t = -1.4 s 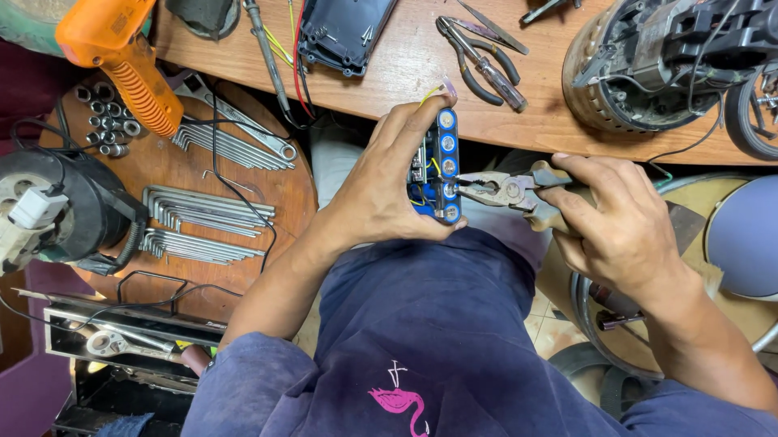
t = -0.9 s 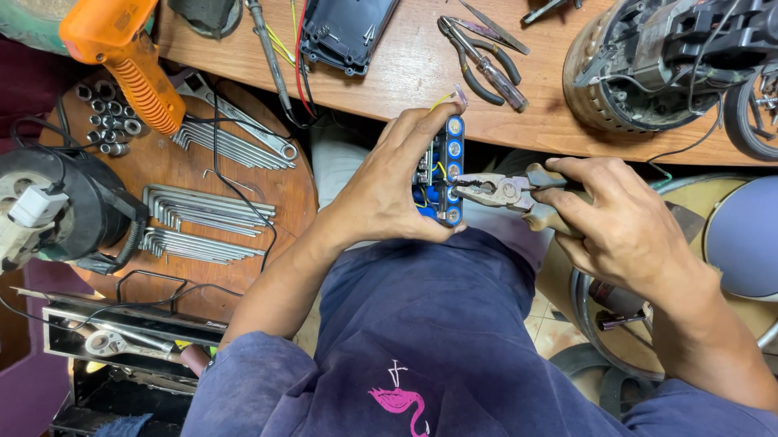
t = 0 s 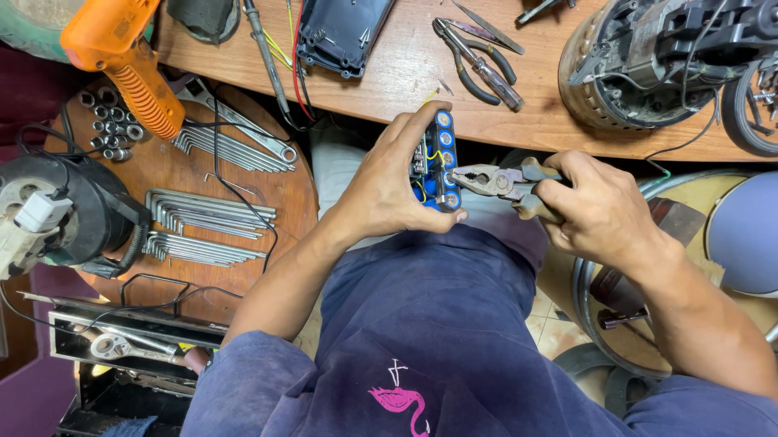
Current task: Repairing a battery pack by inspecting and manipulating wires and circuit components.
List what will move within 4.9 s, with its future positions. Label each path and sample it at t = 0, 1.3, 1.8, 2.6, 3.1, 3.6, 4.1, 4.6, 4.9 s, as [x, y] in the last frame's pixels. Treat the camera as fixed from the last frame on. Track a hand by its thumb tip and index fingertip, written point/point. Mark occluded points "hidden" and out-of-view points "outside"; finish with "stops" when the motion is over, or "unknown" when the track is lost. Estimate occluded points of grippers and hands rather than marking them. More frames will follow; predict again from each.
blue battery pack with circuit board: [438, 163] [447, 153] [463, 143] [416, 151] [405, 157] [413, 161] [434, 162] [437, 167] [440, 166]
large combination pliers: [518, 185] [526, 181] [529, 156] [500, 132] [424, 73] stops
left hand: [457, 220]/[446, 105] [469, 213]/[453, 97] [495, 201]/[463, 83] [453, 210]/[416, 83] [442, 222]/[404, 89] [448, 223]/[408, 94] [445, 204]/[439, 105] [467, 221]/[441, 97] [466, 220]/[447, 105]
right hand: [542, 205]/[553, 195] [549, 201]/[555, 191] [552, 185]/[555, 166] [501, 170]/[511, 150] [426, 112]/[433, 93] [469, 150]/[463, 137] [439, 191]/[439, 193] [475, 173]/[460, 171] [454, 184]/[452, 175]

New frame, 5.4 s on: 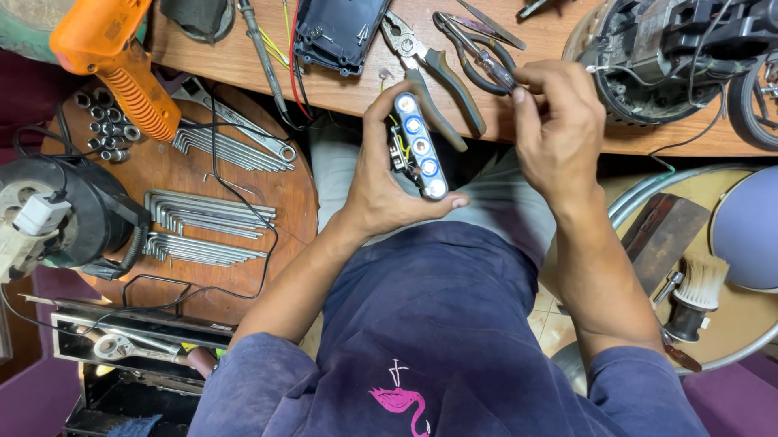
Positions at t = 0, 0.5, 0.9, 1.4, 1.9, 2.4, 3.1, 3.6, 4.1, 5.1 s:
blue battery pack with circuit board: [416, 146] [401, 129] [408, 129] [412, 135] [417, 142] [404, 137] [402, 134] [411, 130] [431, 126] [428, 119]
clear-handled screwdriver: [489, 63] [481, 66] [507, 110] [484, 182] [489, 186] [482, 185] [479, 179] [514, 174] [506, 171] [495, 197]
left hand: [464, 198]/[401, 87] [456, 170]/[380, 75] [462, 171]/[381, 73] [469, 170]/[383, 82] [468, 172]/[385, 93] [461, 158]/[365, 90] [459, 151]/[360, 88] [468, 158]/[371, 80] [480, 167]/[397, 65] [441, 167]/[429, 128]
right hand: [526, 87]/[517, 75] [492, 89]/[496, 57] [522, 142]/[515, 103] [506, 194]/[477, 172] [512, 199]/[473, 179] [501, 200]/[469, 174] [498, 193]/[466, 166] [515, 182]/[505, 156] [450, 182]/[461, 154] [452, 175]/[461, 152]

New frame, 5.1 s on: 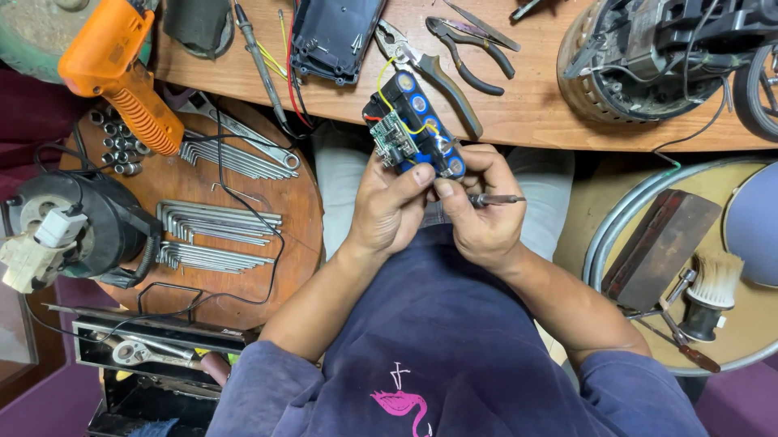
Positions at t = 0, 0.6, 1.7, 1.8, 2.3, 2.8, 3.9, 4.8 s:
blue battery pack with circuit board: [417, 125] [394, 145] [388, 143] [386, 141] [385, 137] [377, 125] [373, 111] [377, 120]
clear-handled screwdriver: [486, 199] [471, 203] [466, 192] [463, 190] [461, 187] [452, 169] [448, 148] [449, 157]
left hand: [432, 172]/[419, 133] [417, 189]/[416, 152] [414, 180]/[416, 150] [421, 177]/[404, 139] [423, 173]/[401, 130] [416, 154]/[392, 119] [422, 136]/[391, 105] [414, 149]/[391, 111]
right hand: [443, 179]/[451, 156] [480, 210]/[460, 191] [484, 207]/[467, 179] [480, 200]/[461, 180] [474, 198]/[456, 179] [470, 181]/[445, 152] [466, 167]/[450, 132] [475, 173]/[449, 143]

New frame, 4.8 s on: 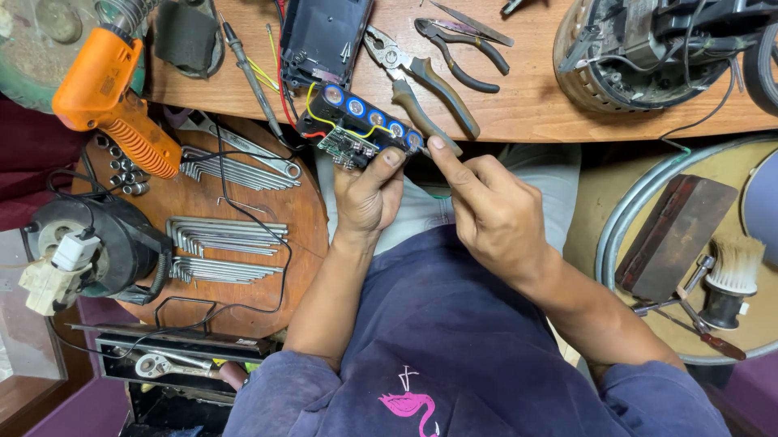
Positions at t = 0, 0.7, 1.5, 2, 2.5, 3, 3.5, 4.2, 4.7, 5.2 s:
blue battery pack with circuit board: [361, 126] [365, 132] [361, 137] [347, 126] [356, 130] [370, 142] [374, 139] [385, 136] [387, 136] [390, 146]
clear-handled screwdriver: [434, 159] [438, 162] [434, 169] [446, 161] [438, 64] [441, 75] stops
small dark-handled wire cutters: [458, 47] [458, 47] [458, 47] [458, 47] [458, 47] [458, 47] [436, 34] [465, 211] [469, 210] [460, 242]
metal tweezers: [475, 28] [475, 28] [475, 28] [475, 28] [475, 28] [475, 28] [463, 1] [476, 23] stops
left hand: [402, 152]/[374, 117] [405, 157]/[377, 124] [402, 163]/[373, 124] [391, 149]/[361, 118] [380, 170]/[389, 141] [384, 185]/[402, 155] [384, 183]/[398, 139] [396, 179]/[410, 156] [402, 180]/[407, 144] [409, 190]/[409, 137]
right hand: [461, 175]/[431, 146] [460, 177]/[431, 154] [464, 183]/[432, 161] [458, 173]/[434, 150] [448, 70]/[439, 44] [478, 82]/[465, 37] [452, 56]/[454, 26] [480, 221]/[454, 189] [454, 243]/[458, 227] [476, 272]/[455, 268]

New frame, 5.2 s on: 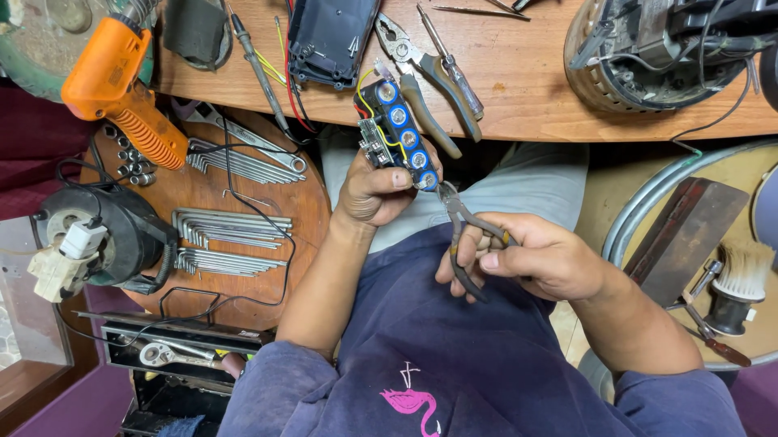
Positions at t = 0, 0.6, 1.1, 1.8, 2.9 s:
blue battery pack with circuit board: [399, 136] [400, 143] [398, 145] [393, 148] [388, 165]
left hand: [417, 181]/[418, 127] [422, 194]/[421, 135] [424, 203]/[419, 143] [425, 194]/[415, 144] [424, 211]/[410, 154]
right hand: [482, 262]/[461, 258] [502, 247]/[478, 260] [504, 235]/[486, 250] [484, 238]/[469, 247] [488, 241]/[473, 258]

